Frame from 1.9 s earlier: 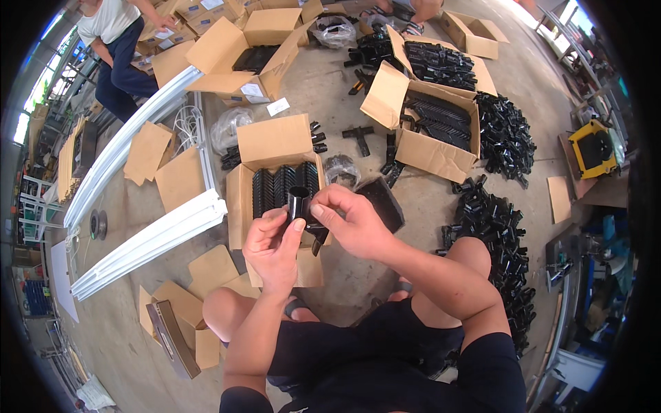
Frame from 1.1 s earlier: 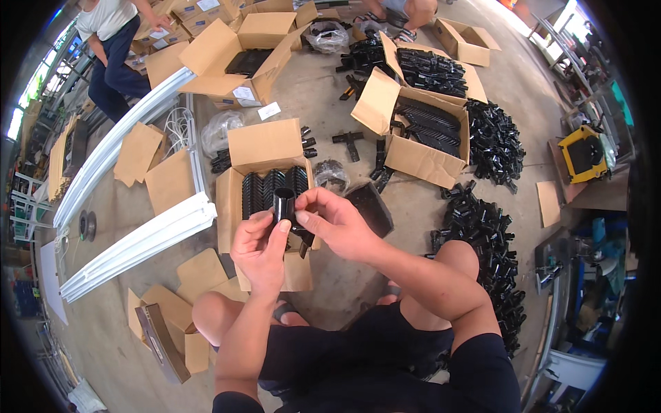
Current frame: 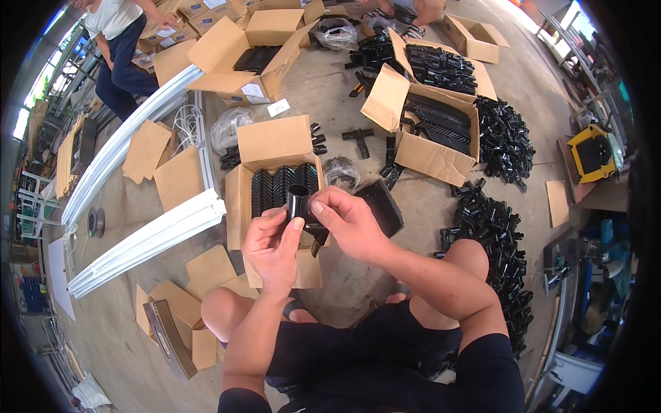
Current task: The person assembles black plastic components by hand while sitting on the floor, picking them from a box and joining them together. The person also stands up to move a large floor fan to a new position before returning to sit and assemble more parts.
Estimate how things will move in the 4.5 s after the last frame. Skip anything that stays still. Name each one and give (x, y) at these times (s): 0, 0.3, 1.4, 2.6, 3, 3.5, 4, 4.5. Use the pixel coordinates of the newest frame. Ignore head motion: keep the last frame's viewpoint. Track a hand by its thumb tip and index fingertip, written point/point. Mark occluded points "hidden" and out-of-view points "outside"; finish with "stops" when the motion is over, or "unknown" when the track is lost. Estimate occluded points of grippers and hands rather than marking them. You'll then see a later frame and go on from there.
black T-shaped pipe connector: (303, 217) (302, 214) (284, 200) (318, 209) (322, 211) (321, 218) stops
left hand: (297, 224)/(284, 217) (294, 220)/(282, 213) (266, 197)/(264, 197) (321, 223)/(314, 198) (327, 230)/(315, 204) (325, 233)/(320, 211) (320, 229)/(316, 211) (325, 236)/(322, 215)
right hand: (312, 212)/(313, 212) (313, 209)/(310, 207) (303, 237)/(303, 198) (328, 216)/(322, 206) (329, 220)/(329, 205) (326, 225)/(324, 204) (323, 222)/(321, 204) (323, 226)/(323, 209)

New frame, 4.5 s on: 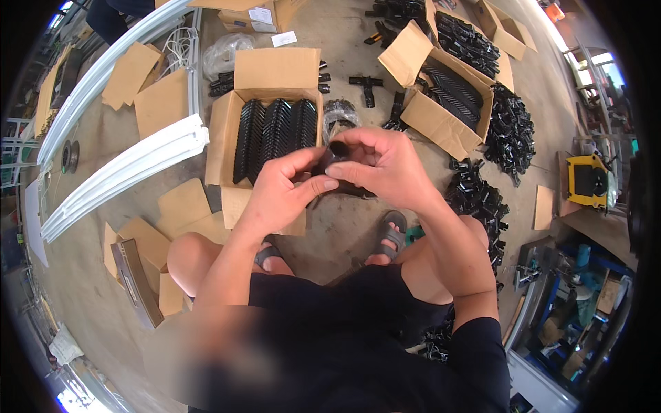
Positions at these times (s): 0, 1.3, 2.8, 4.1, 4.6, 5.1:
black T-shaped pipe connector: (330, 159) (296, 161) (304, 190) (307, 171) (259, 151) (246, 147)
left hand: (332, 181)/(331, 156) (306, 172)/(300, 151) (301, 192)/(298, 174) (309, 183)/(301, 168) (239, 147)/(237, 138) (228, 154)/(220, 147)
right hand: (334, 169)/(336, 150) (365, 167)/(364, 164) (317, 193)/(303, 182) (321, 170)/(317, 150) (350, 117)/(353, 117) (340, 123)/(342, 126)

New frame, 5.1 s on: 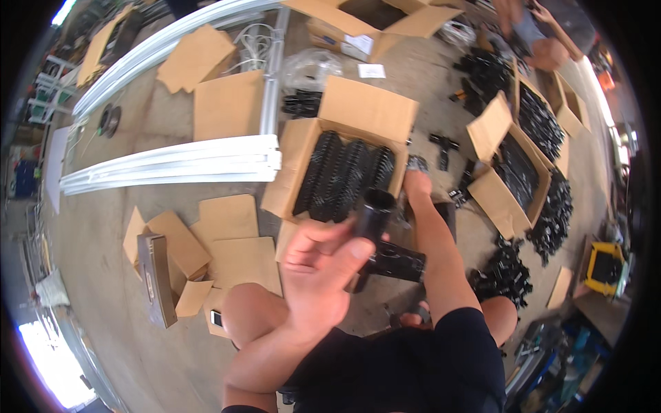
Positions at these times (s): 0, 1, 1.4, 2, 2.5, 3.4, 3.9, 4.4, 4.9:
black T-shaped pipe connector: (377, 246) (428, 222) (420, 262) (416, 256) (420, 246) (419, 248) (423, 254) stops
left hand: (354, 246)/(343, 234) (415, 218)/(400, 213) (398, 249)/(387, 243) (409, 247)/(402, 240) (410, 239)/(404, 231) (416, 245)/(410, 237) (416, 252)/(409, 244) (420, 256)/(416, 248) (421, 259)/(417, 248)
right hand: (406, 176)/(407, 179) (459, 168)/(452, 155) (461, 235)/(461, 212) (433, 249)/(439, 238) (436, 243)/(441, 231) (436, 246)/(434, 240) (439, 256)/(442, 250) stops

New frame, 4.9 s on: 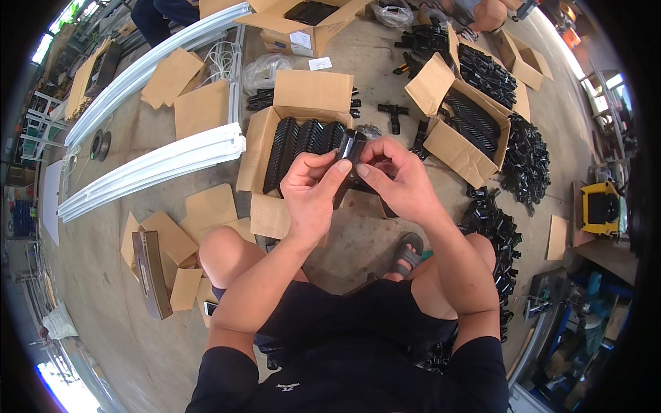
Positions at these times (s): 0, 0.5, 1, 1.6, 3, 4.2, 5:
black T-shaped pipe connector: (349, 165) (348, 166) (351, 166) (349, 168) (510, 200) hidden hidden
left hand: (342, 166)/(337, 158) (342, 166)/(335, 158) (342, 167)/(335, 159) (341, 167)/(335, 159) (316, 138)/(326, 125) (376, 150)/(379, 148) (362, 203)/(376, 201)
right hand: (363, 167)/(365, 164) (363, 168)/(365, 160) (364, 169)/(366, 164) (363, 168)/(366, 164) (509, 203)/(517, 194) (455, 282)/(491, 265) (457, 274)/(472, 256)

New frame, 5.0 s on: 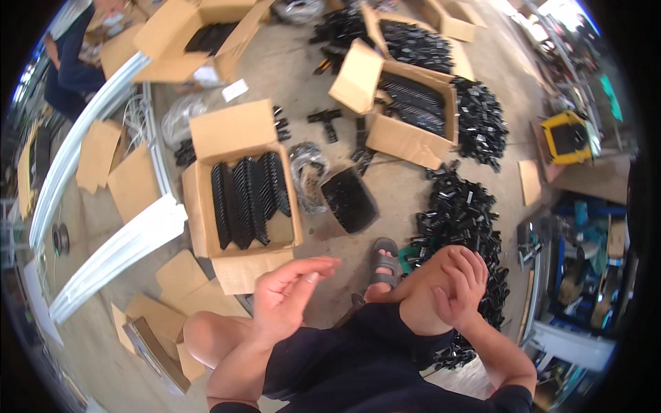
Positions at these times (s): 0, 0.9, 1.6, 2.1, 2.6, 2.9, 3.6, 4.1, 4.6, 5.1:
left hand: (315, 273)/(329, 264) (337, 269)/(348, 263) (342, 259)/(343, 244) (283, 291)/(279, 271) (279, 310)/(278, 294) (299, 346)/(284, 329) (144, 293)/(138, 282) (414, 238)/(368, 235) (512, 412)/(512, 398) (529, 401)/(528, 390)
right hand: (438, 287)/(449, 266) (450, 269)/(453, 255) (470, 312)/(490, 303) (449, 298)/(462, 262) (453, 323)/(458, 293) (440, 349)/(454, 322) outside outside outside outside

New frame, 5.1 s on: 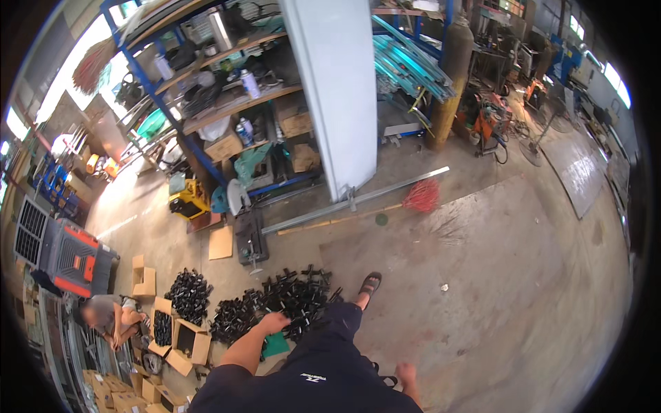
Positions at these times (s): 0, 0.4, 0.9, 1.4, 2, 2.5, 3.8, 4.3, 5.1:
left hand: (290, 321)/(284, 321) (342, 264)/(334, 267) (455, 179)/(451, 180) (456, 186)/(448, 188) (522, 139)/(519, 141) (521, 143)/(519, 147) (557, 105)/(557, 116) stops
right hand: (399, 363)/(400, 364) (449, 368)/(447, 370) (464, 314)/(460, 321) (547, 237)/(544, 240) (555, 232)/(552, 234) (576, 166)/(576, 170) (564, 94)/(566, 99) stops

